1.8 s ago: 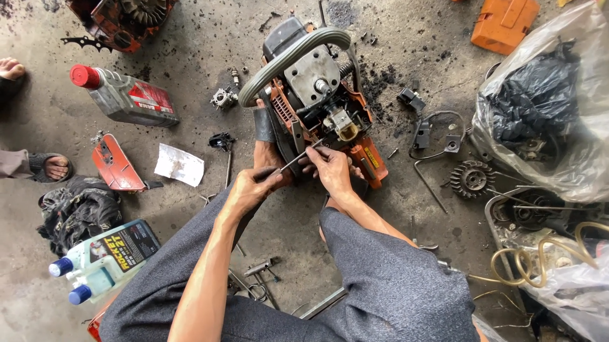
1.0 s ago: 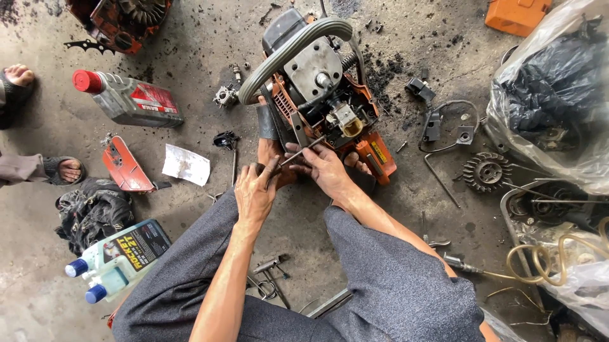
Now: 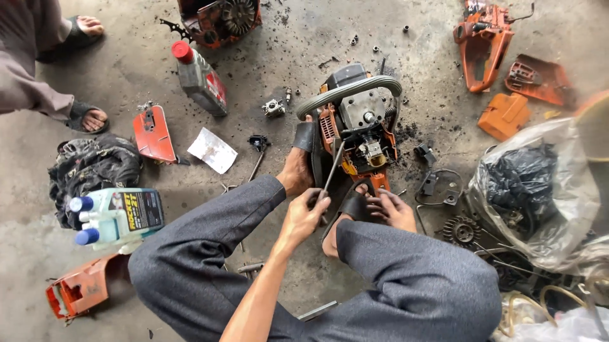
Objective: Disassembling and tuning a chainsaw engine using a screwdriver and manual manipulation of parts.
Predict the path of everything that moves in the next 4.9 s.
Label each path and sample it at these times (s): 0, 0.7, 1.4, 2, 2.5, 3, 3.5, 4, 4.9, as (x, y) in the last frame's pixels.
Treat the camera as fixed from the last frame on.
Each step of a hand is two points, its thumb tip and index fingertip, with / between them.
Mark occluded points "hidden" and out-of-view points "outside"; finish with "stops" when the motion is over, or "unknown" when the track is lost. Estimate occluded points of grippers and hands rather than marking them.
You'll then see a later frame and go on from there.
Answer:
screwdriver with brown handle: (329, 179) (318, 218) (308, 235) (317, 231) stops
orange chainsaw body with grey handle: (360, 126) (363, 125) (357, 127) (355, 144) stops
left hand: (330, 203)/(328, 198) (310, 234)/(306, 230) (304, 248)/(298, 245) (322, 243)/(313, 240) stops
right hand: (382, 195)/(378, 190) (363, 201)/(385, 190) (372, 192)/(371, 195) (380, 201)/(383, 199) (377, 200)/(390, 195) (375, 200)/(384, 199) stops

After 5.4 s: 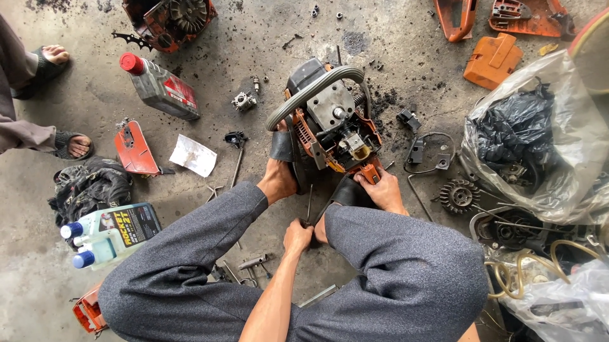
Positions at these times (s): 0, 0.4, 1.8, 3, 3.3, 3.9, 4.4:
left hand: (312, 228)/(304, 226) (312, 228)/(304, 226) (311, 228)/(305, 226) (311, 229)/(305, 227) (311, 228)/(304, 227) (311, 228)/(305, 227) (315, 146)/(305, 138)

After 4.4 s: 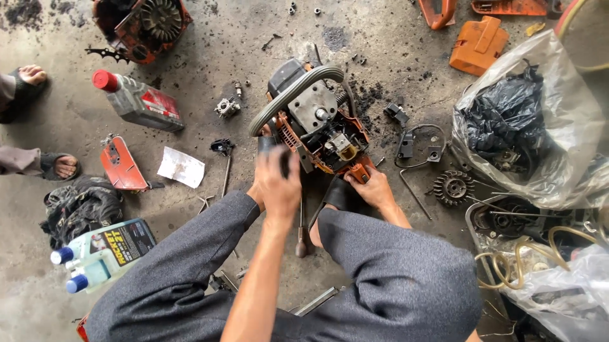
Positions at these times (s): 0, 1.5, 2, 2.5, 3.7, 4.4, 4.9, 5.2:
orange chainsaw body with grey handle: (318, 123) (316, 105) (317, 104) (316, 105) stops
left hand: (297, 155)/(286, 148) (310, 87)/(297, 90) (310, 86)/(296, 93) (309, 88)/(295, 93) (310, 86)/(295, 91) (310, 81)/(294, 89) stops
right hand: (344, 177)/(353, 170) (336, 142)/(343, 132) (339, 140)/(347, 130) (340, 141)/(348, 132) (335, 136)/(344, 129) (337, 142)/(344, 131) stops

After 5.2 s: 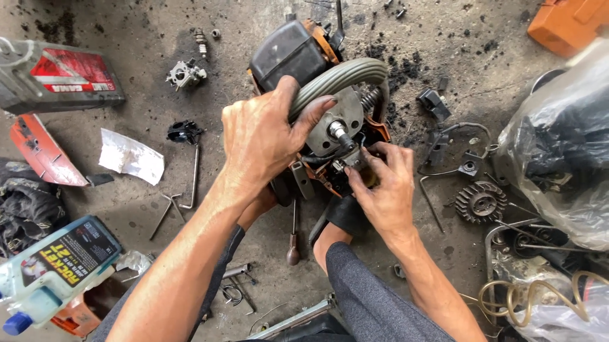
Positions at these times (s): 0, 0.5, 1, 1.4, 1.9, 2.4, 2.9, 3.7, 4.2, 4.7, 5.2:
orange chainsaw body with grey handle: (324, 119) (329, 120) (326, 120) (326, 120) (327, 120) (326, 122) (328, 123) (335, 125) (341, 123) (339, 118) (338, 116)
left hand: (328, 102)/(297, 105) (330, 102)/(296, 106) (329, 103)/(287, 102) (330, 103)/(287, 104) (334, 101)/(287, 105) (326, 105)/(286, 101) (329, 103)/(287, 103) (313, 114)/(290, 115) (298, 125)/(277, 123) (286, 134)/(261, 125) (281, 132)/(255, 123)
right hand: (350, 171)/(363, 155) (351, 166)/(363, 152) (343, 152)/(358, 142) (343, 145)/(354, 141) (342, 153)/(347, 150) (345, 150)/(355, 144) (341, 157)/(348, 157) (353, 175)/(368, 158) (359, 172)/(372, 158) (361, 166)/(376, 155) (363, 161)/(377, 149)

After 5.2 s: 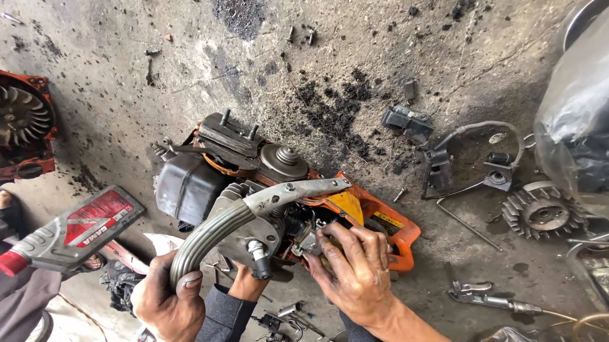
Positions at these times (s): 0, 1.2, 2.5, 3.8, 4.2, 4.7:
orange chainsaw body with grey handle: (266, 209) (267, 212) (254, 216) (260, 212) (265, 215) (268, 212)
left hand: (191, 277)/(186, 254) (196, 276)/(191, 257) (215, 280)/(201, 253) (219, 274)/(202, 251) (208, 279)/(197, 260) (203, 280)/(192, 259)
right hand: (307, 254)/(320, 234) (306, 260)/(318, 243) (317, 225)/(318, 220) (314, 235)/(313, 218) (310, 246)/(305, 230) (316, 255)/(302, 222)

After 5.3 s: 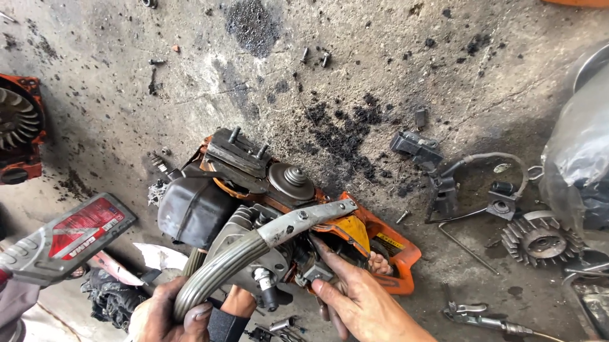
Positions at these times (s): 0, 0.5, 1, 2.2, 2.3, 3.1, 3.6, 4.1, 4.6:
left hand: (201, 305)/(192, 281) (202, 303)/(196, 281) (205, 299)/(193, 280) (192, 297)/(182, 275) (194, 298)/(182, 274) (188, 298)/(179, 280) (200, 301)/(189, 275) stops
right hand: (315, 281)/(313, 242) (311, 289)/(308, 240) (315, 288)/(313, 239) (321, 247)/(321, 239) (324, 250)/(322, 239) (336, 309)/(356, 261) (324, 297)/(345, 259) stops

